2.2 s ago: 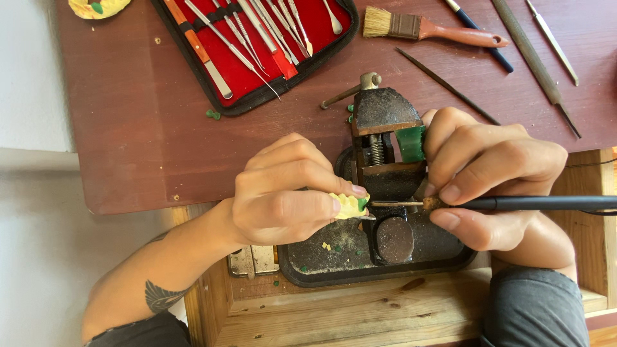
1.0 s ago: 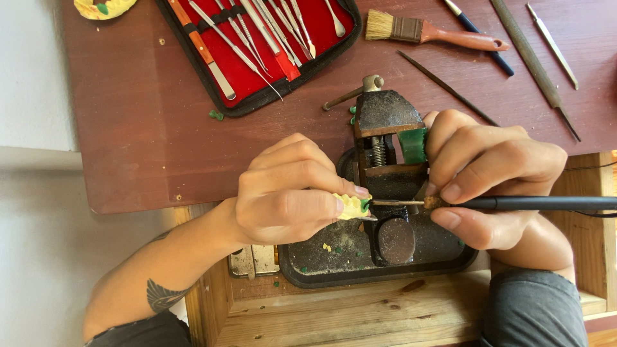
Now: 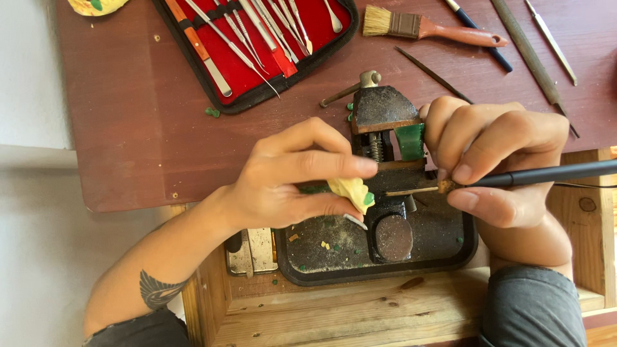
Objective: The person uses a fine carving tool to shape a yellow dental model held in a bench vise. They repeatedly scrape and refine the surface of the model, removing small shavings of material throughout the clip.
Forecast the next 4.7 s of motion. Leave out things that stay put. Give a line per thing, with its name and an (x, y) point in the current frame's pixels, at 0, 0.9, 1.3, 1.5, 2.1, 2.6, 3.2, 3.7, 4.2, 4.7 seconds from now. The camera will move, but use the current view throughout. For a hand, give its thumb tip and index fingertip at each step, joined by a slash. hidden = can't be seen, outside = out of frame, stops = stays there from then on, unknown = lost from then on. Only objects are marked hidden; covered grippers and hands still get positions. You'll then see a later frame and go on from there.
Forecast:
left hand: (360, 213)/(365, 168) (360, 209)/(368, 142) (360, 210)/(368, 144) (359, 208)/(368, 141) (359, 208)/(366, 141) (361, 209)/(367, 146) (361, 210)/(368, 147) (360, 211)/(366, 147) (362, 212)/(368, 154) (360, 210)/(367, 149)
right hand: (453, 197)/(464, 178) (441, 196)/(454, 180) (438, 196)/(451, 181) (442, 195)/(454, 182) (438, 196)/(452, 183) (442, 197)/(453, 181) (440, 196)/(454, 183) (439, 196)/(453, 183) (442, 194)/(455, 181) (442, 200)/(455, 187)

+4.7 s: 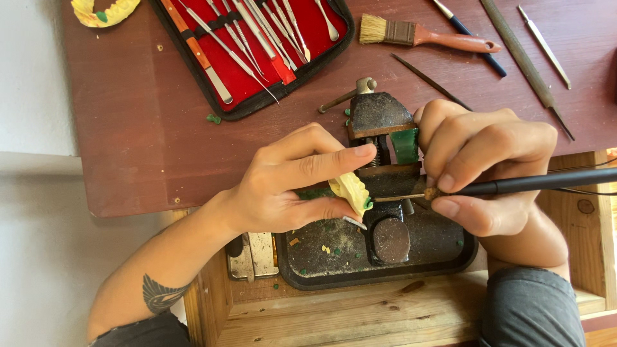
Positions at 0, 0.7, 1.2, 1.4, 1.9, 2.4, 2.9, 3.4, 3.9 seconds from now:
yellow dental model with green wax tooth: (351, 190) (351, 186) (355, 177) (355, 175) stops
dark-handled wax carving pen: (504, 186) (523, 166) (535, 113) stops
left hand: (358, 212)/(363, 152) (358, 213)/(357, 149) (352, 201)/(357, 141) (351, 199)/(357, 136) (355, 196)/(357, 153) stops
right hand: (436, 201)/(449, 188) (469, 186)/(479, 167) (488, 128)/(500, 107) (485, 129)/(499, 107) stops

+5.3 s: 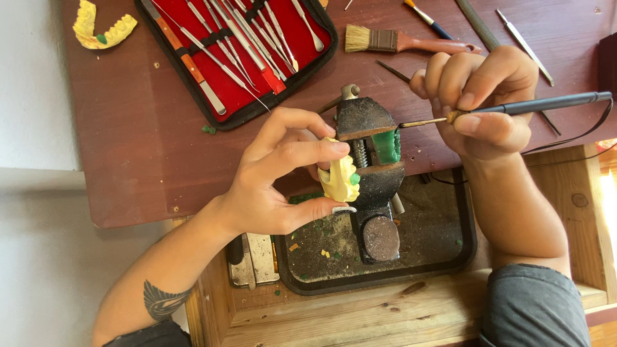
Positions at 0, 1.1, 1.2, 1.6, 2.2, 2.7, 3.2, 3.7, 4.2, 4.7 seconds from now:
dark-handled wax carving pen: (506, 109) (508, 109) (507, 109) (507, 109) (506, 110) (505, 109) (506, 109) (511, 114) (485, 165) (474, 168)
right hand: (462, 126)/(471, 107) (463, 128)/(472, 105) (461, 127)/(471, 107) (462, 127)/(470, 107) (462, 125)/(471, 105) (461, 126)/(469, 106) (461, 126)/(471, 106) (472, 131)/(479, 108) (431, 183)/(443, 163) (420, 185)/(436, 168)

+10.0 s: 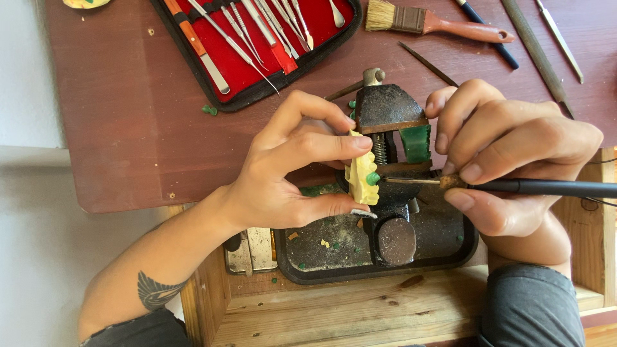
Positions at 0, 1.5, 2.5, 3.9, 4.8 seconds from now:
dark-handled wax carving pen: (521, 186) (519, 185) (523, 183) (518, 175) (554, 114)
left hand: (362, 201)/(362, 145) (368, 193)/(366, 150) (366, 197)/(364, 145) (364, 218)/(359, 144) (360, 221)/(362, 141)
right hand: (453, 192)/(470, 178) (453, 192)/(469, 180) (459, 194)/(475, 177) (456, 182)/(474, 165) (508, 131)/(522, 101)

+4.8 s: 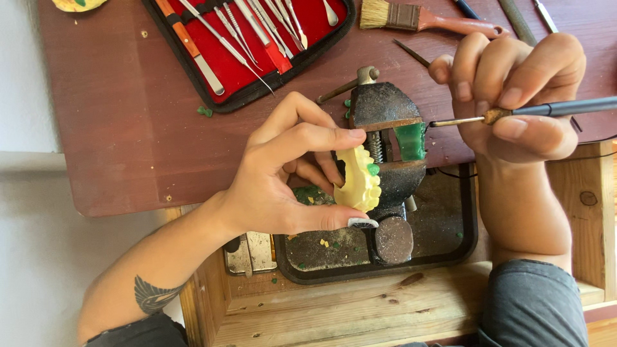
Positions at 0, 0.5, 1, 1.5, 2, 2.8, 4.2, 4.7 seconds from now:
left hand: (357, 221)/(357, 141) (357, 222)/(358, 143) (357, 221)/(358, 143) (359, 219)/(359, 144) (359, 218)/(359, 147) (367, 210)/(360, 168) (369, 208)/(363, 158) (368, 206)/(358, 151)

